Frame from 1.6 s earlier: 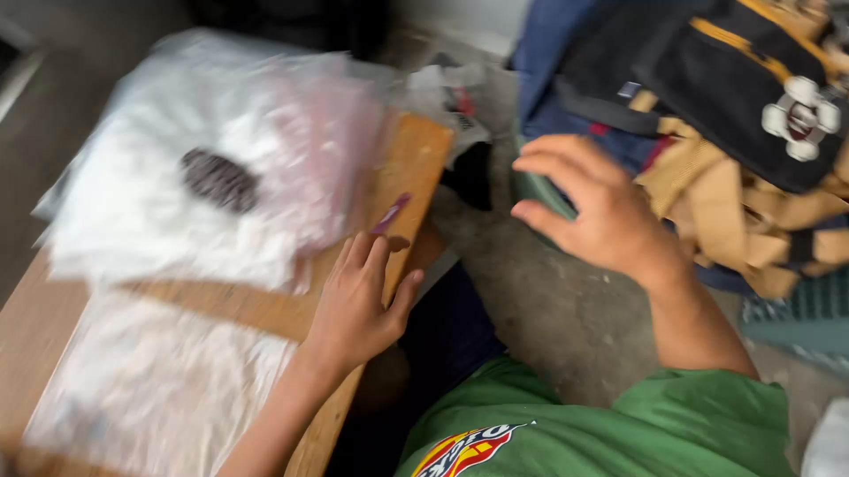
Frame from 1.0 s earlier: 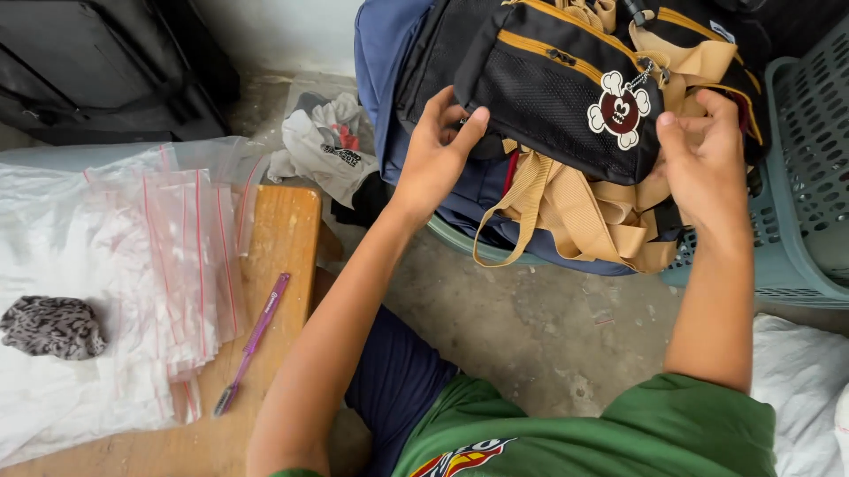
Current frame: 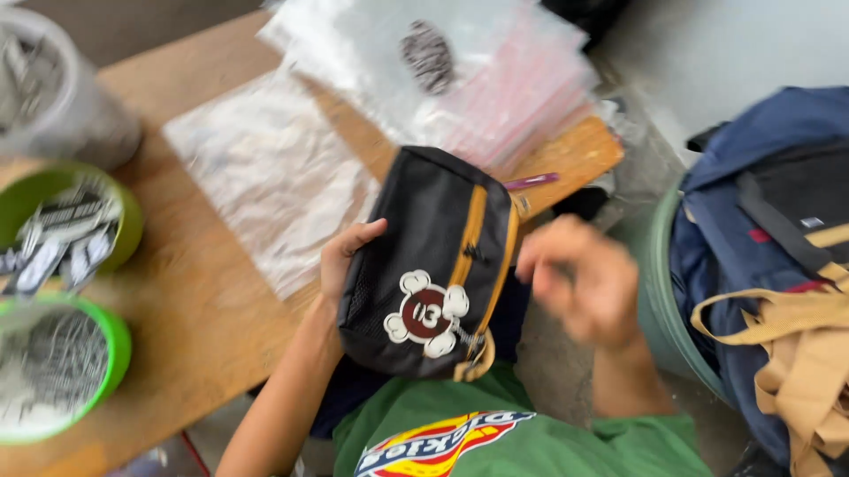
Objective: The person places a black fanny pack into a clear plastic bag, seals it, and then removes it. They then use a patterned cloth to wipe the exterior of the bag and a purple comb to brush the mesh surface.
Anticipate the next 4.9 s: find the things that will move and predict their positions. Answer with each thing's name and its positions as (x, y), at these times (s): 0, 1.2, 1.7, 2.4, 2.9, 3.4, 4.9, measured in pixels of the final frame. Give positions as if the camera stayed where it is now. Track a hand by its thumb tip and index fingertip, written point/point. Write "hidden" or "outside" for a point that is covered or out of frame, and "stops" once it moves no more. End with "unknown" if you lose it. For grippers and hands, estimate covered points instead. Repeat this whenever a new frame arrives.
black fanny pack with tan zippers and skull tag: (427, 262) (394, 288) (392, 301) (464, 275) (435, 288) (427, 253) (325, 167)
clear plastic zip bag: (272, 179) (272, 179) (272, 179) (293, 154) (294, 155) (283, 160) (319, 160)
left hand: (379, 232)/(402, 229) (340, 287)/(333, 226) (336, 285)/(343, 237) (336, 254)/(324, 240) (337, 237)/(326, 245) (337, 231)/(339, 230) (453, 246)/(451, 177)
right hand: (533, 281)/(518, 261) (460, 300)/(448, 273) (451, 316)/(442, 288) (520, 296)/(510, 268) (499, 299)/(487, 269) (472, 273)/(473, 243) (405, 217)/(389, 206)

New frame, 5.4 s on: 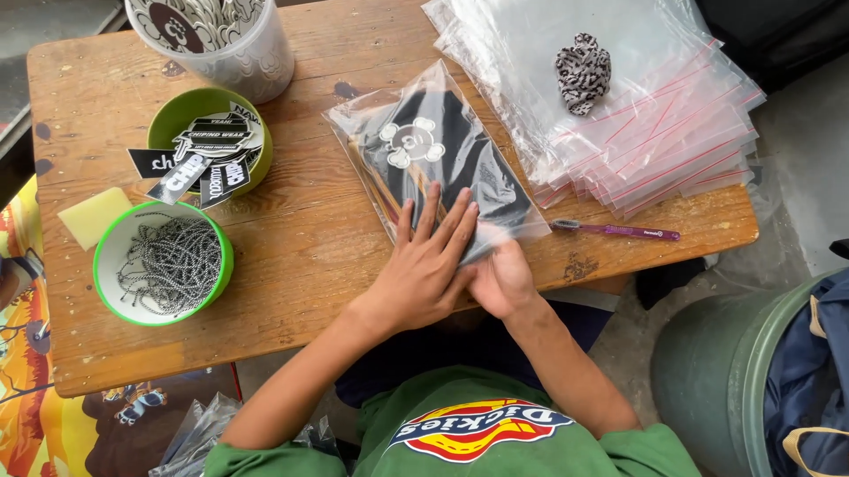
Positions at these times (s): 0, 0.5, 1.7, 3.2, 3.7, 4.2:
black fanny pack with tan zippers and skull tag: (438, 166) (432, 164) (420, 158) stops
clear plastic zip bag: (435, 166) (431, 171) (419, 167) (380, 175) stops
left hand: (471, 273)/(477, 206) (414, 263)/(381, 198) (447, 247)/(420, 196) (185, 187)/(179, 129) (194, 185)/(180, 127) (197, 186)/(183, 132)
right hand: (482, 214)/(455, 205) (458, 213)/(432, 212) (440, 242)/(452, 185) (244, 193)/(242, 173) (230, 207)/(265, 170) (226, 173)/(205, 145)

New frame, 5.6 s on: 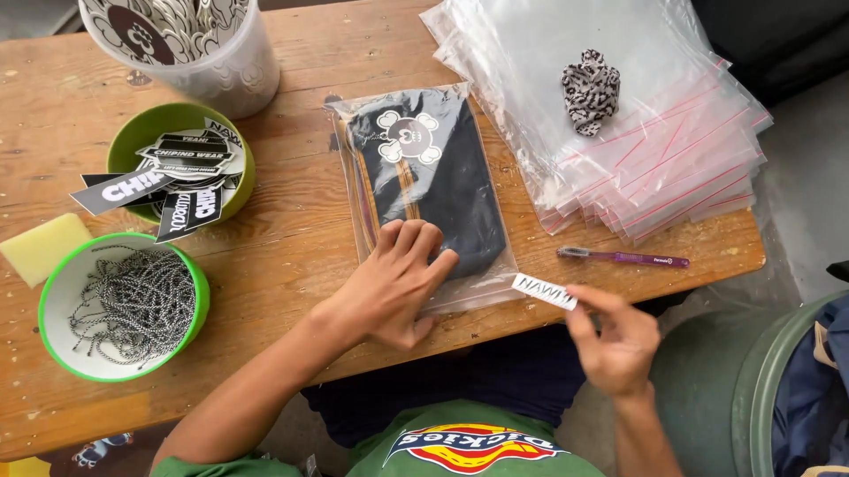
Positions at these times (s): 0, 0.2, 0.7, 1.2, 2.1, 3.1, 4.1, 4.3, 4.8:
black fanny pack with tan zippers and skull tag: (424, 183) (424, 183) (424, 183) (424, 183) (421, 150) stops
clear plastic zip bag: (424, 196) (423, 196) (426, 179) (425, 162) stops
white NAWRI sticker: (544, 291) (491, 333) (443, 209) (451, 174) stops
left hand: (428, 320)/(438, 268) (436, 279)/(432, 279) (447, 269)/(446, 272) (443, 253)/(444, 245) (439, 280)/(438, 251) (428, 242)/(442, 223) stops
right hand: (573, 304)/(574, 290) (524, 359)/(514, 333) (420, 273)/(450, 217) (428, 263)/(452, 189) (516, 239)/(517, 237) (516, 239)/(515, 242) (500, 244)/(503, 246) (489, 247)/(493, 247) (484, 247)/(486, 247)

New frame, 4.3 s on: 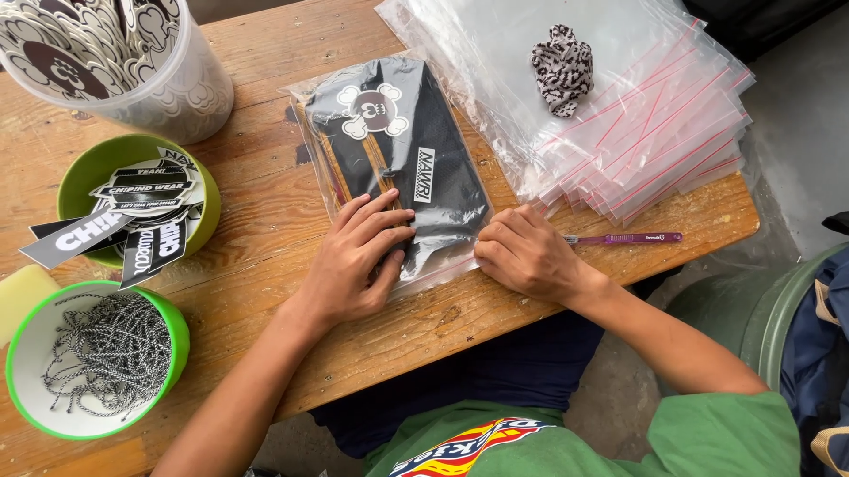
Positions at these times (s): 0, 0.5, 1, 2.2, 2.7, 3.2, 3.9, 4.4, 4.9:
left hand: (403, 252)/(418, 235) (404, 253)/(417, 236) (404, 253)/(416, 236) (402, 254)/(415, 238) (402, 254)/(415, 238) (402, 254)/(415, 238) (400, 253)/(413, 239) (390, 242)/(402, 228) (382, 231)/(393, 215)
right hand: (472, 251)/(477, 250) (467, 251)/(470, 251) (460, 254)/(464, 256) (440, 262)/(436, 265) (441, 261)/(443, 265) (438, 263)/(436, 264) (427, 268)/(428, 270) (418, 269)/(421, 271) (410, 271)/(410, 275)

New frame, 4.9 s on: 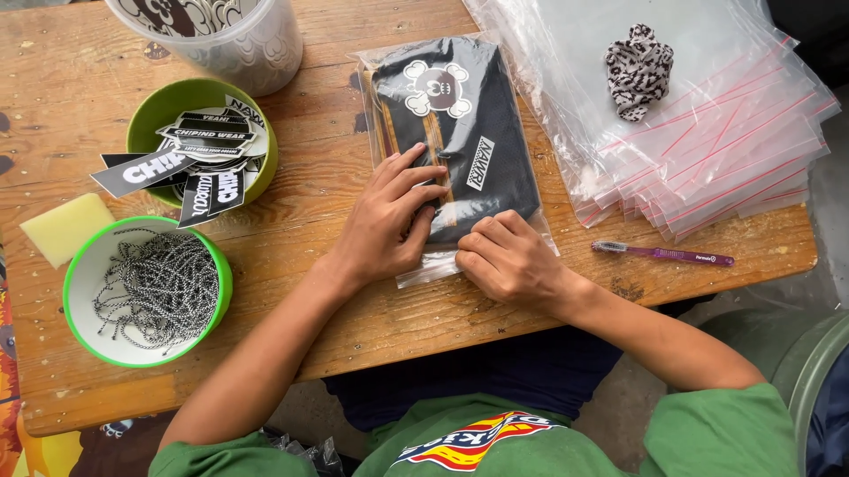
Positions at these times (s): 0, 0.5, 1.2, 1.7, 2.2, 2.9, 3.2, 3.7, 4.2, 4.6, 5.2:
black fanny pack with tan zippers and skull tag: (452, 143) (450, 143) (447, 143) (447, 143) (441, 150) (438, 170) (440, 173) (431, 182) (456, 179) (438, 202) (409, 208)
clear plastic zip bag: (454, 155) (452, 155) (449, 157) (449, 158) (445, 164) (427, 180) (429, 183) (420, 191) (447, 183) (424, 210) (404, 219)
white NAWRI sticker: (480, 163) (480, 163) (480, 163) (480, 163) (473, 169) (459, 194) (458, 201) (465, 221) (455, 211) hidden hidden
left hand: (434, 209)/(449, 193) (434, 208)/(446, 195) (432, 210)/(444, 197) (434, 208)/(444, 195) (415, 221)/(436, 205) (425, 245)/(456, 197) (428, 246)/(457, 195) (437, 252)/(467, 192) (424, 211)/(438, 174) (427, 216)/(430, 198) (356, 150)/(349, 105)
right hand: (459, 252)/(458, 256) (449, 255)/(449, 258) (432, 260)/(436, 261) (426, 262)/(429, 260) (457, 198)/(468, 181) (503, 115)/(531, 113) (503, 118)/(534, 107) (494, 180)/(481, 162) (553, 106)/(507, 104) (455, 179)/(424, 159) (410, 224)/(401, 181)

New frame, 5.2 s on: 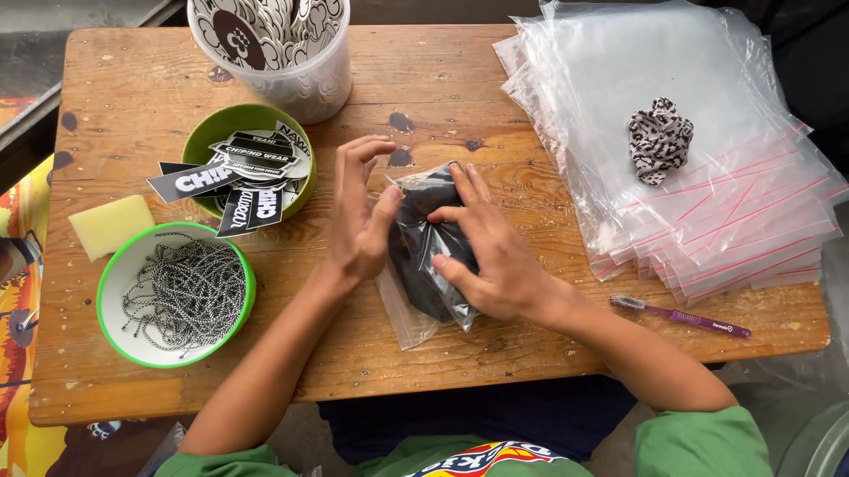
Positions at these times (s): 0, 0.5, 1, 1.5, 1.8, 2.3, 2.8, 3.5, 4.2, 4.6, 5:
black fanny pack with tan zippers and skull tag: (435, 245) (429, 246) (431, 243) (438, 243) (440, 247) (517, 241) (524, 259) (540, 265) (545, 268) (543, 265) (551, 262)
clear plastic zip bag: (428, 254) (422, 257) (425, 254) (433, 254) (435, 257) (506, 243) (513, 262) (529, 267) (533, 270) stops
left hand: (394, 187)/(393, 146) (428, 209)/(450, 160) (423, 214)/(445, 168) (424, 217)/(442, 168) (428, 215)/(441, 168) (496, 260)/(494, 251) (496, 309)/(510, 275) (505, 317)/(519, 284) (504, 317)/(524, 284) (503, 311)/(526, 280) (469, 245)/(449, 226)
right hand: (434, 260)/(429, 219) (401, 292)/(431, 206) (402, 289)/(430, 204) (412, 287)/(430, 206) (430, 250)/(432, 206) (520, 210)/(547, 171) (469, 192)/(468, 175) (474, 198)/(476, 204) (475, 213)/(485, 213) (469, 205)/(470, 199) (517, 243)/(575, 170)

